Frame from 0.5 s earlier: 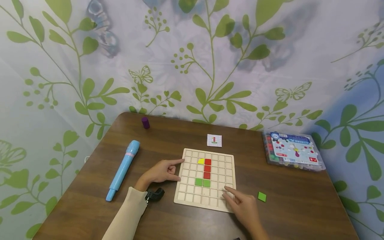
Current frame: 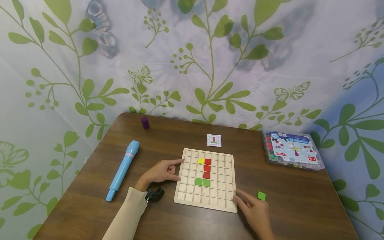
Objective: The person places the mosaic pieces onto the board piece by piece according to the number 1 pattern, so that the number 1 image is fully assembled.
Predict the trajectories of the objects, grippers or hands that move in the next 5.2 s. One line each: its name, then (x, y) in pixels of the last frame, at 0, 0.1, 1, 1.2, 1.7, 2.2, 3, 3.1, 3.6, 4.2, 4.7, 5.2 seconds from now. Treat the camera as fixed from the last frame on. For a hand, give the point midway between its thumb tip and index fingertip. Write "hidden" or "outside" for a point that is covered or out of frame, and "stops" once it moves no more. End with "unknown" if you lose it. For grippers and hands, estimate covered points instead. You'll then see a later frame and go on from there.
right hand: (238, 195) (241, 196) (266, 196) stops

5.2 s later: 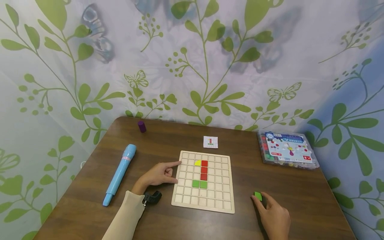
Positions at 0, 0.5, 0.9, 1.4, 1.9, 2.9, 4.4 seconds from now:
green square mosaic tile: (258, 196) (256, 195) (253, 195) (246, 192) (235, 189) (214, 184) (211, 185)
right hand: (261, 197) (259, 196) (254, 196) (247, 194) (237, 189) (216, 184) (212, 186)

